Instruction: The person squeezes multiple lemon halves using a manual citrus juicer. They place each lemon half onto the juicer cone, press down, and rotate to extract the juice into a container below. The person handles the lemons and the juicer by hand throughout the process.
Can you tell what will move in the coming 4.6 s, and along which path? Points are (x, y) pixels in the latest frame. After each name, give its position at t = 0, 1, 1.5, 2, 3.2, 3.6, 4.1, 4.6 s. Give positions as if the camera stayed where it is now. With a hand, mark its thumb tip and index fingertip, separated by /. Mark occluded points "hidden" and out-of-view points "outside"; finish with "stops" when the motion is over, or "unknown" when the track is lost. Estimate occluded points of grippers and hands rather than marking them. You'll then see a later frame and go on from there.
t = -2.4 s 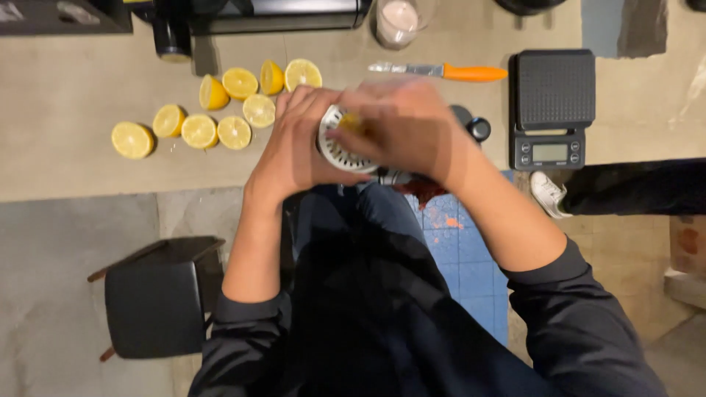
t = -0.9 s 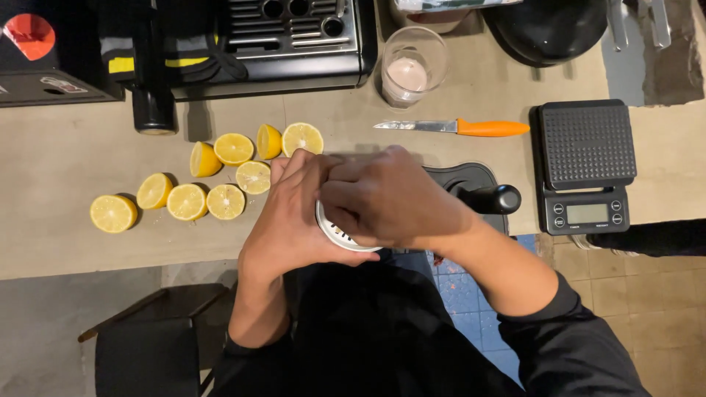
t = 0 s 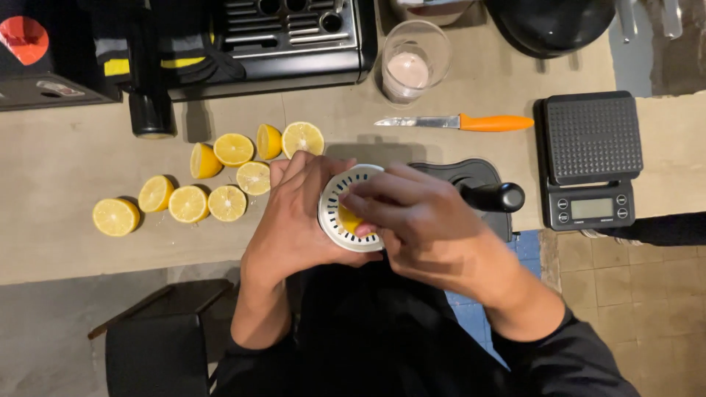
lemon half: (353, 215) (345, 209) (341, 206) hidden hidden hidden hidden hidden
white and blue citrus juicer: (357, 208) (361, 199) (343, 205) (340, 211) (349, 216) (340, 219) (351, 222) (349, 218)
left hand: (374, 253)/(349, 168) (379, 245)/(351, 155) (366, 247)/(333, 158) (354, 244)/(336, 166) (371, 257)/(341, 178) (366, 266)/(344, 172) stops
right hand: (382, 206)/(341, 200) (332, 205)/(345, 194) (335, 176)/(369, 195) (312, 182)/(334, 185) (336, 187)/(354, 200) (310, 182)/(342, 193) (346, 191)/(362, 209) (334, 192)/(355, 203)

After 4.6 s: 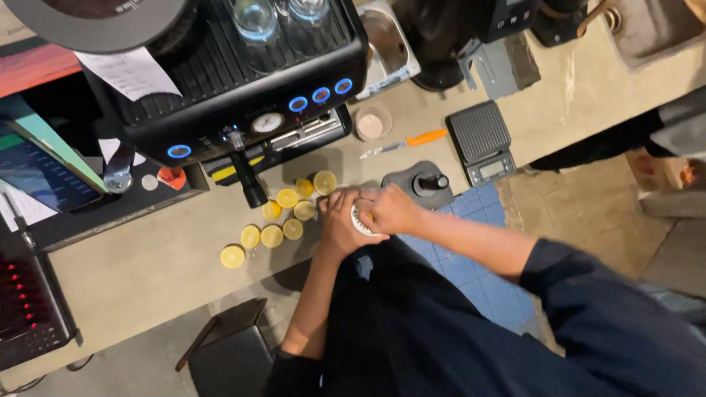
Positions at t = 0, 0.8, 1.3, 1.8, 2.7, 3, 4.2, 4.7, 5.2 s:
lemon half: hidden (369, 214) (400, 202) (404, 200) (383, 208) (375, 211) (619, 197) hidden hidden
white and blue citrus juicer: (367, 216) (371, 213) (375, 215) (377, 212) (366, 211) (370, 211) (383, 191) (383, 183) (383, 174)
left hand: (384, 235)/(360, 196) (386, 236)/(362, 196) (387, 230)/(362, 197) (395, 226)/(362, 198) (385, 224)/(359, 195) (385, 225)/(358, 194) (382, 202)/(365, 175) unknown
right hand: (356, 206)/(367, 207) (371, 226)/(371, 204) (400, 202)/(393, 187) (406, 198)/(401, 182) (361, 196)/(370, 203) (369, 225)/(368, 206) (629, 200)/(618, 190) (544, 118)/(542, 122) (570, 198)/(564, 200)

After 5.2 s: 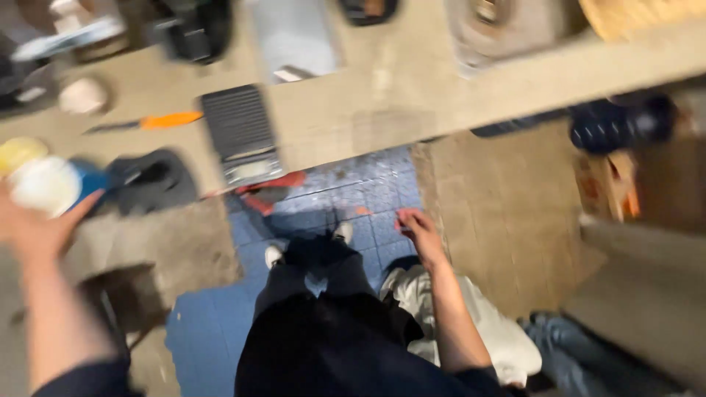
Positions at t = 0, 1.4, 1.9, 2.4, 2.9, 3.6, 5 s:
lemon half: hidden (13, 163) (92, 207) (73, 203) (63, 217) (73, 212) (77, 205)
white and blue citrus juicer: (53, 185) (71, 216) (101, 207) (97, 210) (94, 212) (93, 208) (87, 204)
left hand: (102, 211)/(17, 170) (52, 265)/(34, 251) (138, 231)/(85, 181) (132, 237)/(86, 184) (126, 236)/(85, 186) (122, 233)/(92, 182) (114, 225)/(84, 180)
right hand: (402, 214)/(399, 215) (31, 171)/(39, 152) (124, 189)/(126, 185) (106, 172)/(100, 195) (83, 221)/(90, 195) (83, 228)/(93, 203) (92, 223)/(99, 205)

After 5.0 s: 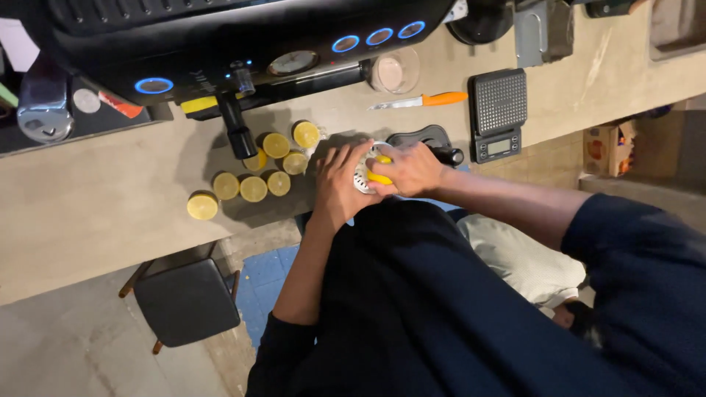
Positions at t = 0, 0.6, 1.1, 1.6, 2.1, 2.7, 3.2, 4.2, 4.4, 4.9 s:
left hand: (383, 189)/(371, 143) (389, 192)/(372, 143) (390, 196)/(373, 148) (393, 195)/(369, 163) (396, 207)/(377, 151) (388, 193)/(373, 149) (399, 195)/(378, 147) (390, 189)/(371, 150) (381, 184)/(361, 149) (386, 192)/(354, 157)
right hand: (369, 187)/(368, 168) (367, 177)/(363, 162) (370, 185)/(374, 143) (380, 196)/(363, 181) (375, 187)/(369, 177) (371, 172)/(369, 162) (386, 186)/(365, 179) (373, 180)/(373, 175) (361, 179)/(372, 180) (358, 180)/(362, 176)

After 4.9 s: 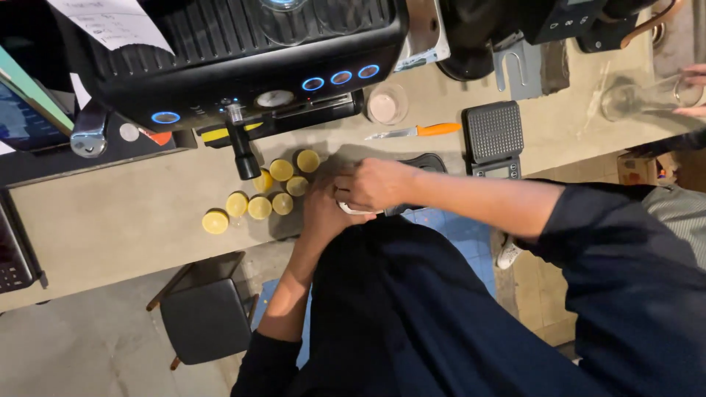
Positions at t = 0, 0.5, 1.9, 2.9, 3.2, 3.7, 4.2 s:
orange-handled knife: (416, 131) (416, 131) (419, 134) (451, 141) (447, 141) (448, 148) (448, 148)
clear plastic cup with pinkish contents: (386, 105) (386, 105) (386, 105) (386, 105) (386, 105) (390, 109) (449, 121)
left hand: (374, 214)/(344, 182) (371, 217)/(346, 174) (381, 219)/(352, 169) stops
right hand: (341, 201)/(347, 198) (341, 187)/(352, 191) (435, 146)/(439, 135) (449, 161)/(456, 153) (446, 161)/(451, 154) (378, 132)/(400, 90) (430, 144)/(458, 101)

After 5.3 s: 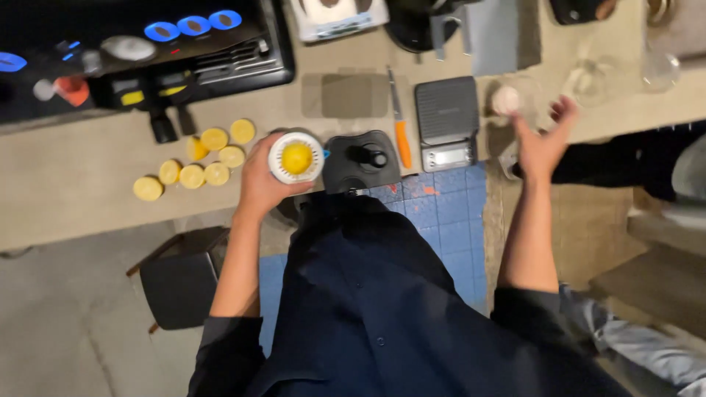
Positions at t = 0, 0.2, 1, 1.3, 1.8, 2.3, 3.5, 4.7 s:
lemon half: (296, 158) (296, 158) (288, 153) (284, 152) (275, 150) hidden hidden hidden
white and blue citrus juicer: (296, 158) (295, 156) (285, 153) (282, 153) (282, 154) (285, 158) (284, 161) (286, 165)
left hand: (314, 188)/(281, 136) (312, 186)/(281, 131) (301, 171)/(276, 127) (300, 177)/(273, 127) (296, 184)/(274, 130) (301, 187)/(285, 130) (298, 187)/(280, 143) (286, 192)/(282, 158)
right hand: (516, 114)/(562, 98) (436, 134)/(437, 138) (277, 147)/(291, 151) (258, 158)/(277, 155) (262, 153)/(275, 136) (268, 158)/(280, 162) (269, 144)/(285, 154) (263, 164)/(274, 161)

